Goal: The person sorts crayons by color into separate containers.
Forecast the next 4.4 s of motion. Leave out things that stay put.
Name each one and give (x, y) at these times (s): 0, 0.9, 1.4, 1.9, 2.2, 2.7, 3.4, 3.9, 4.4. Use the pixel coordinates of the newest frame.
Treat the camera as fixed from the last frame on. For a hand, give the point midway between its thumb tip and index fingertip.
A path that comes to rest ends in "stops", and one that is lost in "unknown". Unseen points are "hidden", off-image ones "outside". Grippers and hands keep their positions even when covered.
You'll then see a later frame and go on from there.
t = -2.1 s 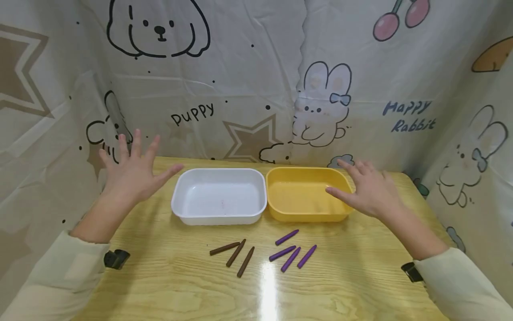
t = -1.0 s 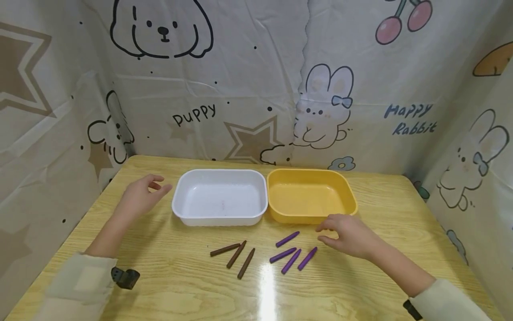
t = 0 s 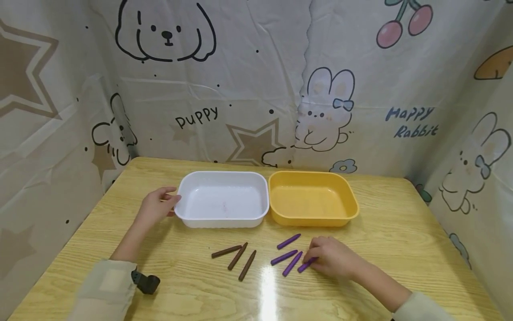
purple crayon: (308, 264) (304, 241) (295, 226) (281, 212) (270, 206) (253, 200) (233, 203) (227, 202) (226, 206)
right hand: (304, 263) (301, 242) (292, 227) (279, 214) (268, 208) (252, 201) (233, 204) (227, 203) (227, 206)

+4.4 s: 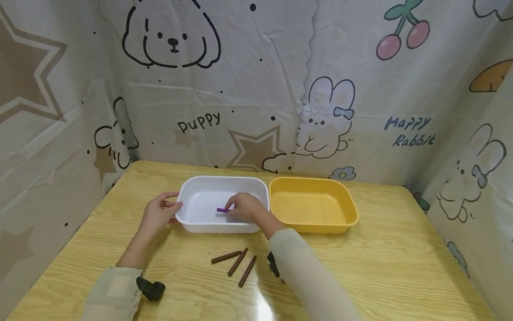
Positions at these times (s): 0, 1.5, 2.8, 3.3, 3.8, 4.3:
right hand: (227, 210) (232, 207) (293, 262) (297, 269) (296, 270) (291, 269)

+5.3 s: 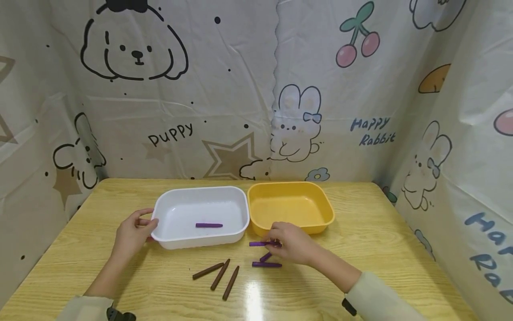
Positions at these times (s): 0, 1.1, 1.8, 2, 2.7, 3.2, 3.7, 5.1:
purple crayon: (263, 243) (232, 214) (215, 217) (214, 218) (214, 217) (214, 220) (219, 222) (219, 222)
right hand: (264, 243) (234, 215) (217, 217) (216, 217) (217, 217) (219, 217) (218, 215) (243, 226)

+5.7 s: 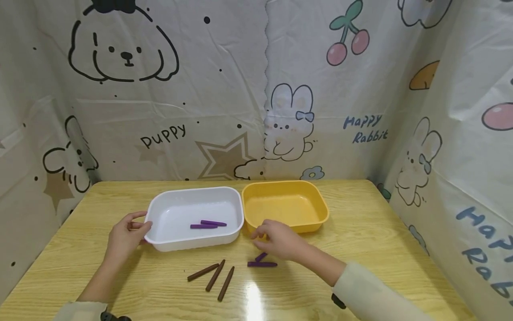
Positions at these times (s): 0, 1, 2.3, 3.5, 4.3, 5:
purple crayon: (262, 264) (260, 264) (257, 255) (238, 230) (225, 216) (216, 209)
right hand: (253, 239) (263, 262) (260, 254) (243, 230) (230, 216) (220, 210)

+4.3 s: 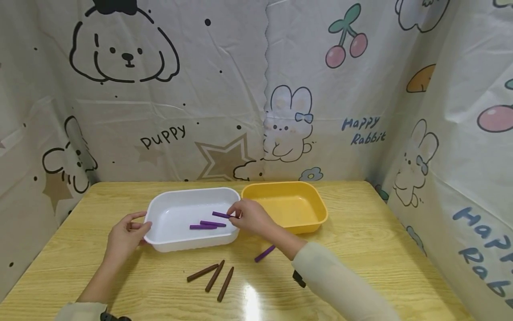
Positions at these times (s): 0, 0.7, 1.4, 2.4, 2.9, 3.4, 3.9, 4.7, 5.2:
purple crayon: (225, 216) (216, 210) (207, 215) (210, 214) (211, 212) (216, 216) stops
right hand: (229, 217) (220, 210) (212, 216) (217, 218) (212, 215) (212, 211) (217, 212) (236, 228) (250, 241)

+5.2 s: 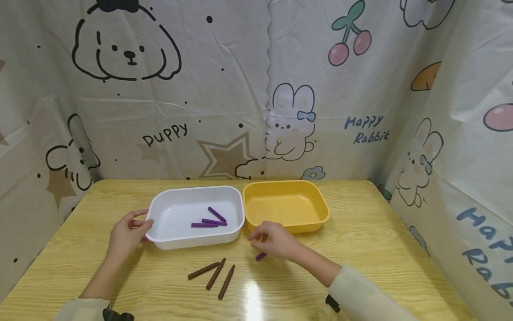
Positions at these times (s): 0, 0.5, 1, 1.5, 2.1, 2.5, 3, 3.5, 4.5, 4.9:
purple crayon: (262, 256) (262, 256) (266, 253) (267, 253) (263, 252) (258, 243) (250, 229) (240, 220) (223, 208) (217, 205)
right hand: (251, 240) (261, 246) (267, 248) (268, 249) (264, 251) (260, 243) (252, 230) (242, 221) (226, 209) (221, 206)

